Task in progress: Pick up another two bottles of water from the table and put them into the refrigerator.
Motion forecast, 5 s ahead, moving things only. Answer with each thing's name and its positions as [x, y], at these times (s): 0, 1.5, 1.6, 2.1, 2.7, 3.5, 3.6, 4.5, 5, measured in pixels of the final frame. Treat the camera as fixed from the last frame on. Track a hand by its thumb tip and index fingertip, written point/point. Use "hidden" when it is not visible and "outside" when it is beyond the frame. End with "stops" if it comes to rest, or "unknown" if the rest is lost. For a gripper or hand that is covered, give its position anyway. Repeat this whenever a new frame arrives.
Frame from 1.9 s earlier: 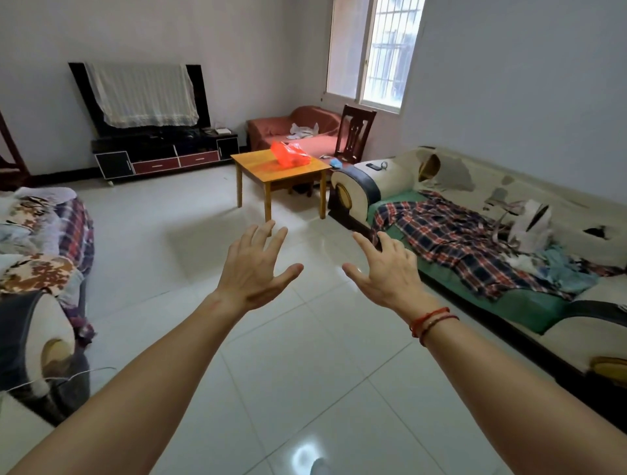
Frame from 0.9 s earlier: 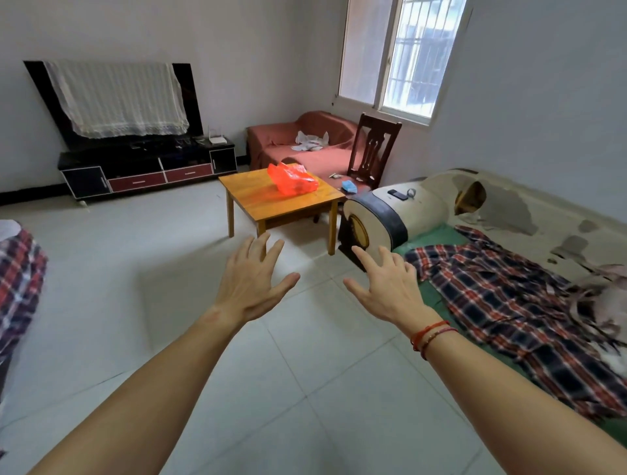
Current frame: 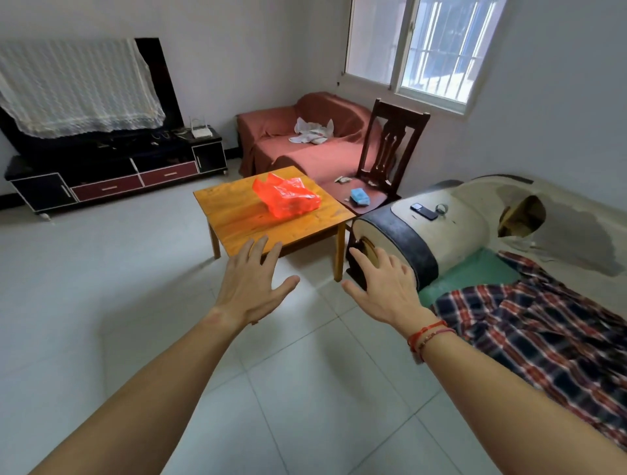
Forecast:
red plastic bag: [286, 197] [286, 197] [286, 197] [286, 197] [286, 197] [283, 193] [283, 194] [290, 181] [294, 187]
left hand: [295, 274]/[276, 243] [286, 159]/[276, 154] [286, 157]/[276, 152] [282, 157]/[272, 152] [281, 166]/[273, 164] [279, 193]/[274, 192] [281, 194]/[275, 193] [289, 181]/[283, 176] [295, 185]/[293, 188]
right hand: [343, 275]/[353, 245] [305, 163]/[309, 152] [305, 160]/[308, 150] [299, 158]/[300, 150] [293, 162]/[294, 156] [285, 190]/[282, 194] [286, 194]/[282, 196] [294, 175]/[291, 174] [297, 186]/[298, 184]

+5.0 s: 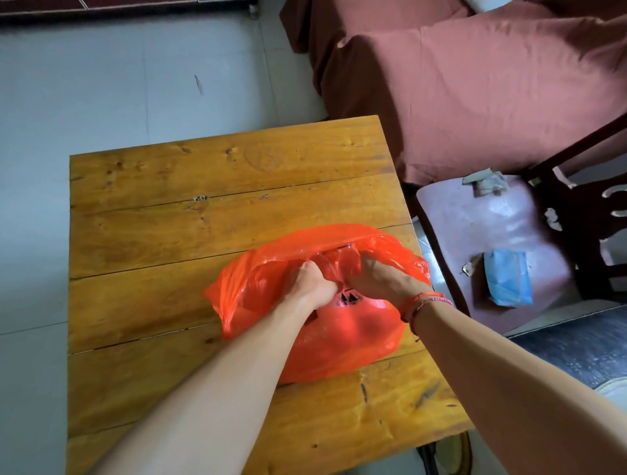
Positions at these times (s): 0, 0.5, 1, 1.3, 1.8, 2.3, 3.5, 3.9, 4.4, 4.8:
red plastic bag: [328, 309] [330, 310] [335, 315] [336, 333] outside outside outside outside outside hidden
red-capped water bottle: hidden [329, 282] [339, 300] [320, 300] [278, 303] hidden hidden hidden hidden hidden
left hand: [337, 281]/[331, 283] [336, 293]/[326, 274] [338, 313]/[334, 285] [324, 319]/[320, 278] [305, 320]/[280, 263] unknown
right hand: [349, 267]/[352, 276] [348, 277]/[353, 275] [344, 290]/[355, 264] [363, 318]/[370, 271] [341, 330]/[361, 292] unknown

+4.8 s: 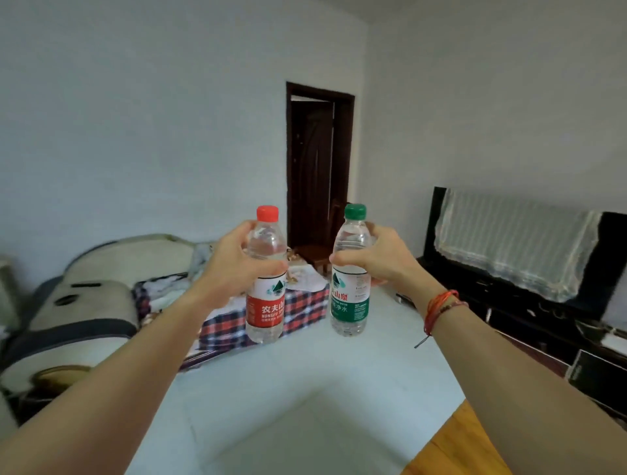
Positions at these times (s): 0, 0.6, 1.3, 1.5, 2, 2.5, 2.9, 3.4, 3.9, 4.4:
red-capped water bottle: [265, 277] [46, 365] hidden hidden hidden hidden hidden hidden hidden hidden
green-capped water bottle: [352, 272] [182, 300] outside outside outside outside outside outside outside outside
left hand: [287, 266]/[276, 233] [80, 336]/[40, 295] unknown
right hand: [332, 260]/[342, 240] [150, 297]/[154, 266] outside outside outside outside unknown

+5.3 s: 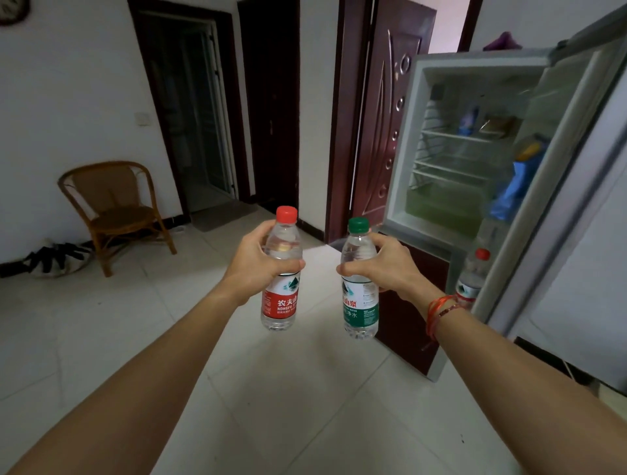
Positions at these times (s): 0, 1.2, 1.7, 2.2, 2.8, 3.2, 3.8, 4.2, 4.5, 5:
red-capped water bottle: [282, 270] [297, 172] [336, 163] [386, 160] [421, 171] [426, 181] [446, 186] [463, 196] [469, 210] [474, 232]
green-capped water bottle: [360, 280] [330, 178] [364, 170] [407, 173] [426, 188] [423, 197] [443, 202] [461, 207] [468, 223] [471, 243]
left hand: [302, 263]/[287, 225] [305, 163]/[303, 154] [342, 160]/[344, 150] [392, 159]/[398, 150] [424, 172]/[434, 164] [427, 181]/[440, 174] [446, 187]/[463, 179] [463, 199]/[479, 190] [468, 214]/[485, 203] [473, 234]/[493, 226]
right hand: [339, 269]/[348, 251] [322, 170]/[329, 166] [357, 165]/[366, 160] [404, 167]/[416, 165] [427, 181]/[447, 183] [425, 187]/[449, 195] [444, 194]/[467, 200] [460, 195]/[485, 208] [466, 217]/[486, 222] [471, 236]/[488, 242]

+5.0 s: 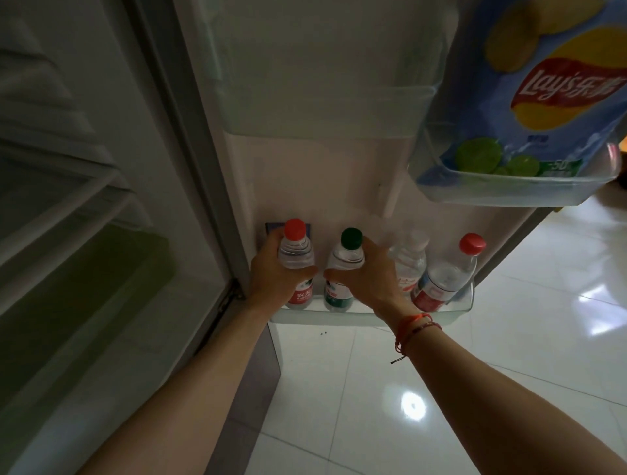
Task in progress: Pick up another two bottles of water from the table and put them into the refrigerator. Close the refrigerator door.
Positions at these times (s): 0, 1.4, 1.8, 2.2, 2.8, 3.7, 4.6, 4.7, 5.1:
left hand: [320, 267]/[299, 232] [316, 295]/[289, 251] [307, 343]/[235, 248] [239, 393]/[146, 248] outside unknown
right hand: [323, 271]/[343, 245] [354, 286]/[386, 229] [385, 325]/[423, 224] [346, 332]/[378, 217] [30, 468]/[29, 294] unknown

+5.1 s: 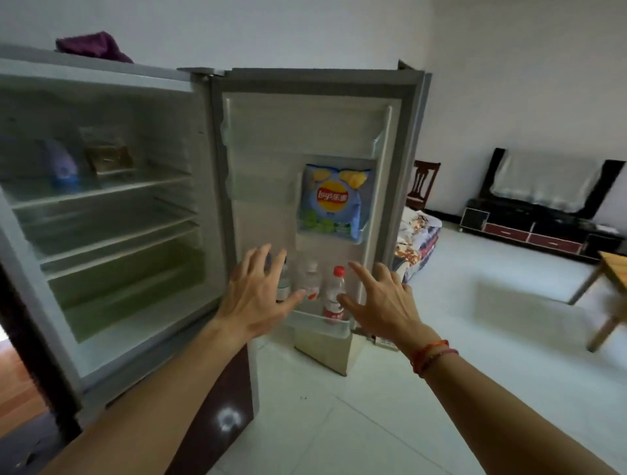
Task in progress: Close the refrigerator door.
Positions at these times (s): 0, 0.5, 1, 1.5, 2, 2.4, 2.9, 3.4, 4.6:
upper refrigerator door: [313, 206] [313, 206] [305, 193] [303, 195] [298, 202] [288, 217] [252, 231] [176, 210] [153, 194]
left hand: [304, 288]/[281, 251] [376, 258]/[372, 220] [402, 238]/[409, 211] [397, 231]/[401, 205] [386, 247]/[393, 220] [356, 278]/[364, 240] [278, 320]/[268, 262] [168, 325]/[118, 266] [37, 261]/outside
right hand: [337, 294]/[350, 259] [376, 275]/[397, 251] [377, 257]/[404, 242] [373, 260]/[398, 241] [367, 274]/[394, 254] [348, 306]/[371, 274] [271, 319]/[289, 275] [160, 295]/[175, 249] [42, 272]/[53, 227]

